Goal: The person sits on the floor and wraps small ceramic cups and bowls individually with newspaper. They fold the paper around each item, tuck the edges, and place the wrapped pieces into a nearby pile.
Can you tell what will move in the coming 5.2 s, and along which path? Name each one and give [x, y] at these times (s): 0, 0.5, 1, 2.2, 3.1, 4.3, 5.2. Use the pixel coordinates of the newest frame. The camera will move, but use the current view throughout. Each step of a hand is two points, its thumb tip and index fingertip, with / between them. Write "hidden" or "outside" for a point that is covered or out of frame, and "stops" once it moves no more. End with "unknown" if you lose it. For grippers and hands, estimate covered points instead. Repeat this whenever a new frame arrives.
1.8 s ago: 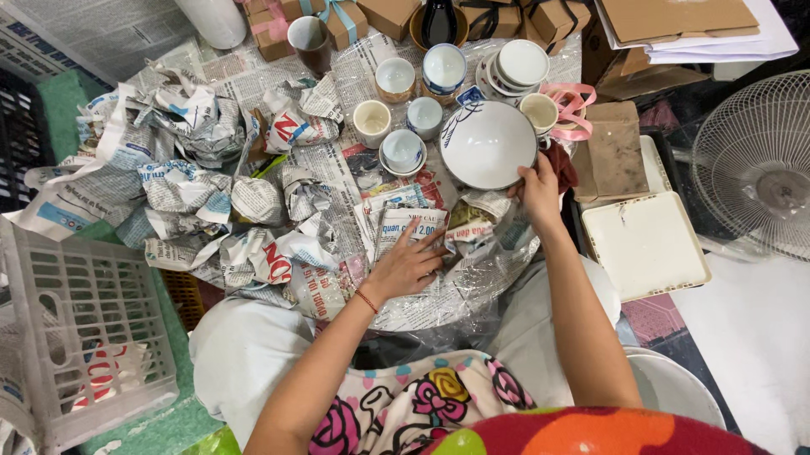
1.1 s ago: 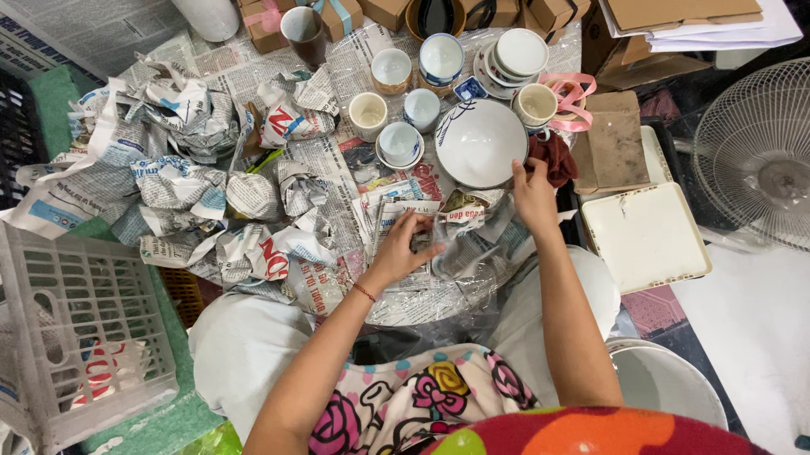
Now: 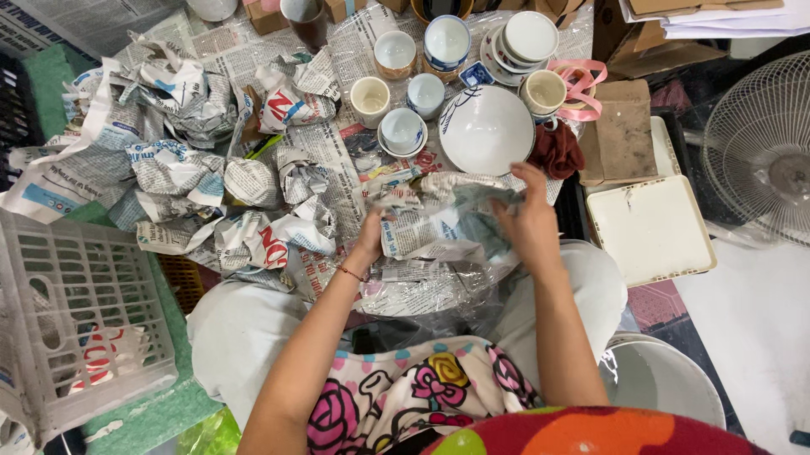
large newspaper sheet with photo and red headline: [449, 224] [471, 213] [455, 215] [465, 199] [488, 156] [402, 174] [445, 195]
left hand: [382, 203]/[398, 204] [400, 208]/[395, 185] [388, 193]/[392, 191] [378, 184]/[386, 196] [417, 213]/[396, 173] [388, 202]/[392, 197] [411, 215]/[416, 209]
right hand: [494, 203]/[518, 171] [532, 185]/[528, 202] [501, 199]/[505, 161] [541, 167]/[538, 163] [555, 193]/[566, 184] [447, 241]/[420, 219] [501, 202]/[495, 187]

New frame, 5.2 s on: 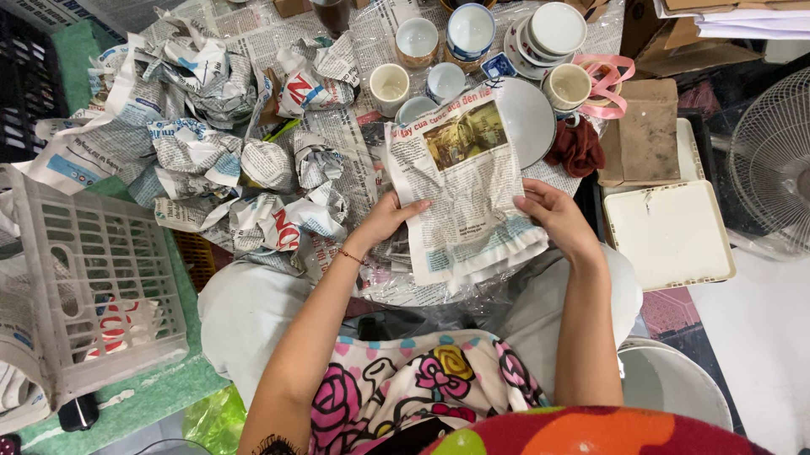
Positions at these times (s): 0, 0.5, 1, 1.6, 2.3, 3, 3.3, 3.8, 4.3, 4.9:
large newspaper sheet with photo and red headline: [461, 187] [470, 185] [463, 197] [469, 195] [442, 181] [468, 180] [421, 210] stops
left hand: [425, 205]/[430, 200] [428, 208]/[426, 196] [424, 214]/[424, 200] [384, 177]/[413, 171] [415, 209]/[417, 192] [395, 186]/[420, 185] [384, 202]/[407, 200] [415, 226]/[410, 189] [419, 238]/[399, 191] [411, 227]/[394, 188]
right hand: [518, 196]/[512, 181] [509, 201]/[512, 181] [513, 205]/[507, 195] [535, 191]/[542, 201] [484, 198]/[511, 220] [476, 206]/[487, 150] [423, 242]/[421, 184] [425, 235]/[432, 188] [434, 221]/[478, 193] [429, 219]/[433, 226]

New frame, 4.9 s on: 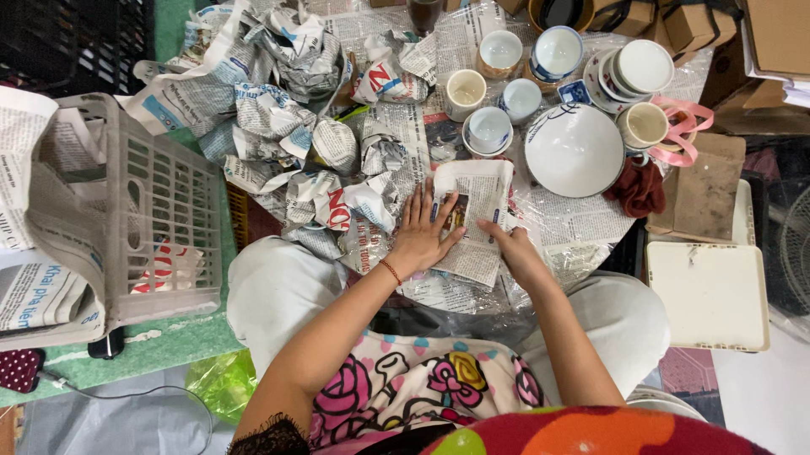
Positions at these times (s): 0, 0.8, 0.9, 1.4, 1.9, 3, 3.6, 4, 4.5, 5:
large newspaper sheet with photo and red headline: [471, 220] [499, 219] [495, 215] [531, 182] hidden hidden hidden hidden hidden hidden
stack of folded newspaper pieces: hidden [487, 222] [483, 220] [515, 187] [468, 225] [461, 230] [472, 242] stops
small newspaper sheet with blue headline: [373, 201] [373, 201] [373, 201] [373, 201] [373, 201] [373, 201] [380, 205] [472, 206] [475, 213] [486, 203]
folded newspaper piece with blue patches: hidden hidden hidden hidden [484, 226] [478, 229] [482, 243] stops
left hand: [463, 231]/[454, 191] [465, 211]/[439, 168] [466, 213]/[467, 198] [475, 213]/[475, 186] [428, 195]/[451, 204] [470, 235]/[470, 198] [475, 248]/[484, 214] [466, 254]/[456, 234] [485, 237]/[453, 178] [453, 218]/[472, 176]
right hand: [483, 226]/[482, 234] [506, 233]/[502, 218] [518, 223]/[509, 215] [535, 233]/[560, 197] [474, 266]/[444, 228] [483, 223]/[479, 220] [401, 196]/[411, 186] [498, 200]/[510, 196] [492, 217]/[511, 211] [529, 215]/[529, 206]

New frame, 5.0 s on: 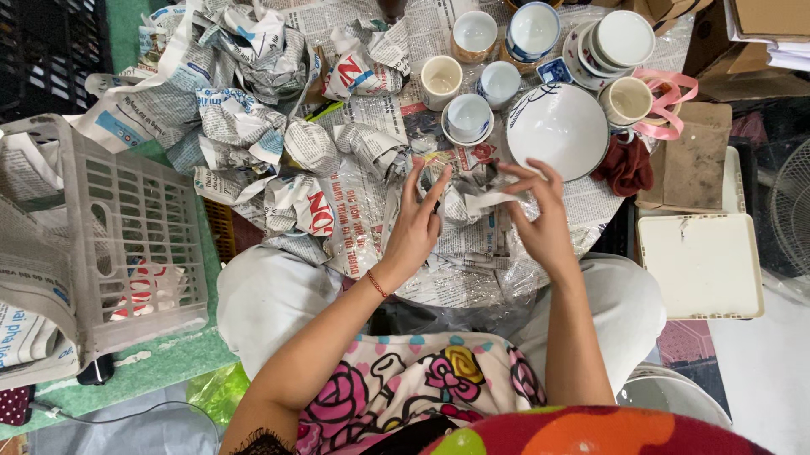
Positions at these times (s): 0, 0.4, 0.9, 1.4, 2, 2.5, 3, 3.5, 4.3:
small newspaper sheet with blue headline: [464, 196] [471, 207] [469, 213] [461, 219] [447, 222] [456, 205] [480, 214] [489, 201] [498, 193]
small pale blue ceramic cup: hidden hidden [469, 206] [507, 150] [412, 113] stops
left hand: [432, 215]/[446, 170] [447, 214]/[443, 178] [456, 237]/[434, 159] [441, 213]/[449, 196] [430, 210]/[444, 182] [442, 210]/[431, 156] [440, 189]/[420, 160] [446, 215]/[442, 179] [441, 217]/[424, 152]
right hand: [509, 205]/[509, 196] [522, 217]/[520, 221] [464, 234]/[495, 185] [481, 176]/[532, 121] [411, 136]/[413, 82] [467, 244]/[475, 183] [529, 181]/[529, 167] [552, 201]/[539, 166] [562, 206]/[569, 162]

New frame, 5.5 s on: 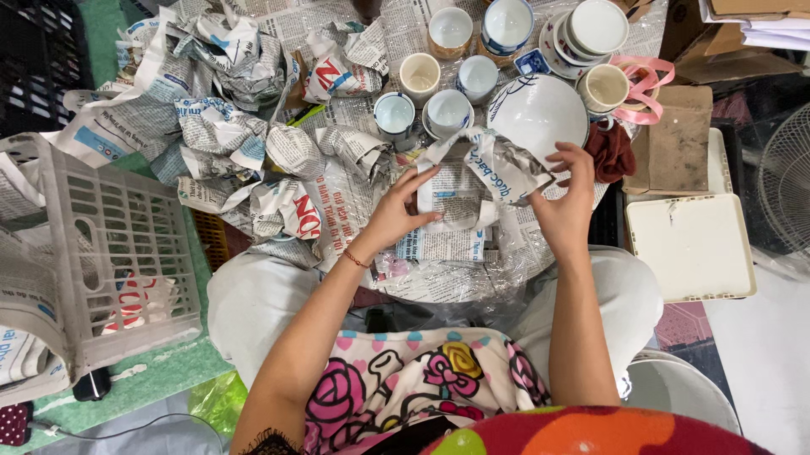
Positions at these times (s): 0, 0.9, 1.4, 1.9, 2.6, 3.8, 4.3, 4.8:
small newspaper sheet with blue headline: [478, 179] [474, 184] [476, 183] [469, 189] [474, 193] [475, 205] [479, 203] [477, 221]
left hand: [439, 221]/[439, 168] [432, 216]/[429, 170] [433, 214]/[428, 169] [414, 189]/[412, 166] [426, 195]/[414, 160] [398, 169]/[418, 174] [415, 178]/[411, 168] [429, 187]/[418, 158]
right hand: [527, 181]/[552, 159] [522, 194]/[544, 194] [545, 177]/[520, 186] [531, 189]/[544, 187] [529, 176]/[549, 180] [540, 167]/[549, 172] [545, 166]/[552, 171] [499, 211]/[509, 163]

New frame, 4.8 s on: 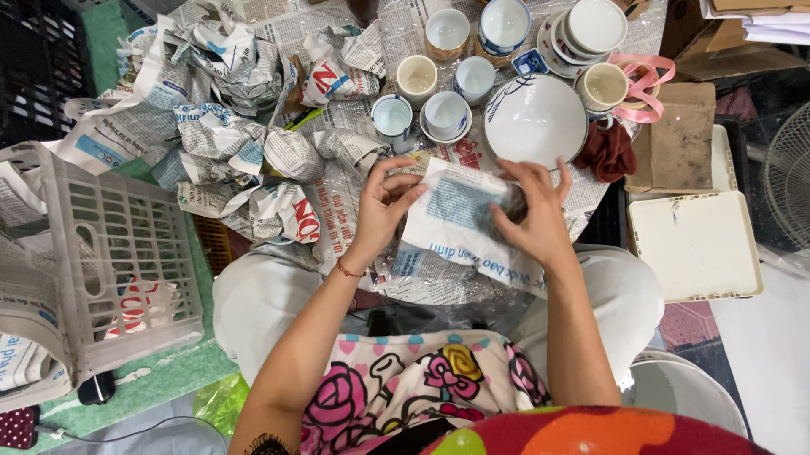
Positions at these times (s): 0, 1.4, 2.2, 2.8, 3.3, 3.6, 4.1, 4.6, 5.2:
stack of folded newspaper pieces: [430, 257] [415, 195] [418, 186] [433, 206] [438, 213] [439, 225] [436, 221] stops
small newspaper sheet with blue headline: [471, 222] [519, 173] [463, 242] [512, 170] [503, 175] [463, 187] [443, 184] [443, 203] [446, 201]
folded newspaper piece with blue patches: [430, 265] [430, 265] [430, 265] [430, 265] [430, 265] [430, 265] [430, 265] [430, 265] [406, 304]
left hand: [422, 189]/[410, 161] [455, 233]/[454, 205] [418, 213]/[415, 227] [441, 221]/[424, 167] [417, 224]/[447, 205] [427, 231]/[445, 215] [393, 173]/[388, 161] [439, 229]/[449, 196] [439, 228]/[447, 193]
right hand: [492, 212]/[500, 164] [531, 194]/[536, 180] [521, 222]/[509, 230] [547, 175]/[541, 154] [541, 158]/[520, 159] [491, 158]/[489, 164] [460, 177]/[494, 159] [463, 224]/[497, 214] [446, 284]/[452, 278]

